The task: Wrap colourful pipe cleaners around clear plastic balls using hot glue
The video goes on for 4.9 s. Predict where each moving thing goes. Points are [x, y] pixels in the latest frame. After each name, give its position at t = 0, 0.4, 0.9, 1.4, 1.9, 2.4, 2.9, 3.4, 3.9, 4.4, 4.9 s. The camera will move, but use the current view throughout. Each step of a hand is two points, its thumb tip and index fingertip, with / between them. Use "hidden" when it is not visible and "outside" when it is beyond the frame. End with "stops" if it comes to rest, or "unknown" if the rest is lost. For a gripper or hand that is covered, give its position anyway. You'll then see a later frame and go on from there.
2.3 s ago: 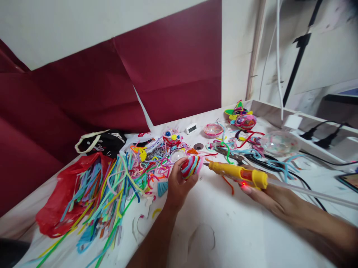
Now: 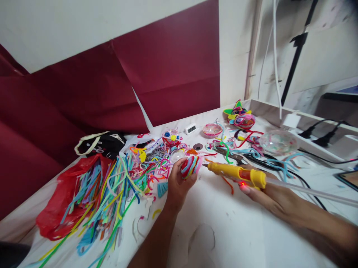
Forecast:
clear plastic ball with pipe cleaner stripes: [191, 167] [191, 167] [191, 167] [191, 166] [191, 167] [191, 167] [192, 167] [184, 163] [182, 162] [182, 164] [184, 164]
yellow hot glue gun: [239, 174] [239, 171] [240, 174] [238, 180] [238, 179] [240, 173] [239, 171] [232, 178] [219, 208] [222, 210] [222, 210]
orange pipe cleaner: [224, 179] [224, 179] [224, 179] [224, 179] [224, 179] [224, 179] [224, 179] [224, 179] [224, 179] [224, 179] [222, 171]
left hand: [197, 172]/[188, 159] [197, 173]/[188, 160] [197, 173]/[188, 159] [197, 172]/[188, 159] [197, 173]/[188, 160] [198, 173]/[188, 160] [198, 174]/[189, 160] [190, 169]/[181, 157] [188, 168]/[178, 157] [188, 168]/[179, 158] [189, 169]/[181, 159]
right hand: [240, 189]/[234, 185] [240, 187]/[236, 189] [242, 192]/[233, 184] [240, 197]/[234, 198] [241, 197]/[231, 194] [242, 190]/[234, 184] [241, 185]/[239, 189] [234, 189]/[231, 182] [230, 216]/[220, 204] [210, 165]/[211, 163] [210, 159]/[214, 161]

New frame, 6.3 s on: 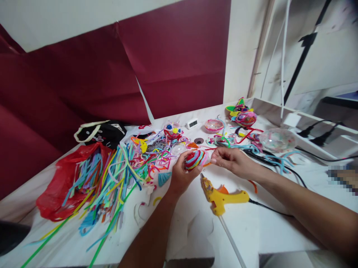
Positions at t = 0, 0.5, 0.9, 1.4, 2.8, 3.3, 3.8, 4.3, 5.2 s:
clear plastic ball with pipe cleaner stripes: [195, 160] [197, 162] [197, 162] [196, 162] [198, 163] [200, 164] [201, 166] [201, 168] [202, 169]
orange pipe cleaner: [227, 167] [225, 165] [224, 165] [222, 165] [219, 161] [220, 162] [219, 166] [220, 165] [221, 162]
left hand: [202, 166]/[193, 153] [203, 168]/[195, 154] [204, 169]/[195, 154] [201, 169]/[194, 155] [202, 172]/[197, 156] [202, 173]/[198, 157] [200, 176]/[199, 159] [197, 172]/[200, 159] [194, 164]/[199, 159]
right hand: [211, 160]/[216, 165] [209, 160]/[215, 164] [208, 160]/[214, 164] [206, 161]/[214, 165] [213, 164]/[217, 165] [214, 167]/[217, 165] [214, 169]/[219, 166] [215, 168]/[217, 163] [214, 160]/[206, 160]

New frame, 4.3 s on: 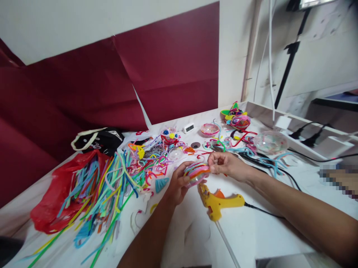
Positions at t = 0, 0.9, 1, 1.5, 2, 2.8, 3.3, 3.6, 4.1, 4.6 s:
left hand: [191, 178]/[196, 165] [189, 170]/[194, 164] [189, 169]/[195, 165] [190, 169]/[197, 165] [189, 169]/[197, 166] [191, 175]/[196, 168] [190, 169]/[193, 163] [189, 169]/[193, 164] [194, 170]/[192, 165] [193, 170]/[194, 163]
right hand: [209, 174]/[211, 168] [207, 166]/[201, 165] [207, 165]/[200, 166] [208, 164]/[201, 166] [208, 165]/[201, 166] [209, 169]/[201, 167] [209, 167]/[201, 163] [207, 165]/[202, 163] [203, 169]/[198, 166] [205, 168]/[199, 164]

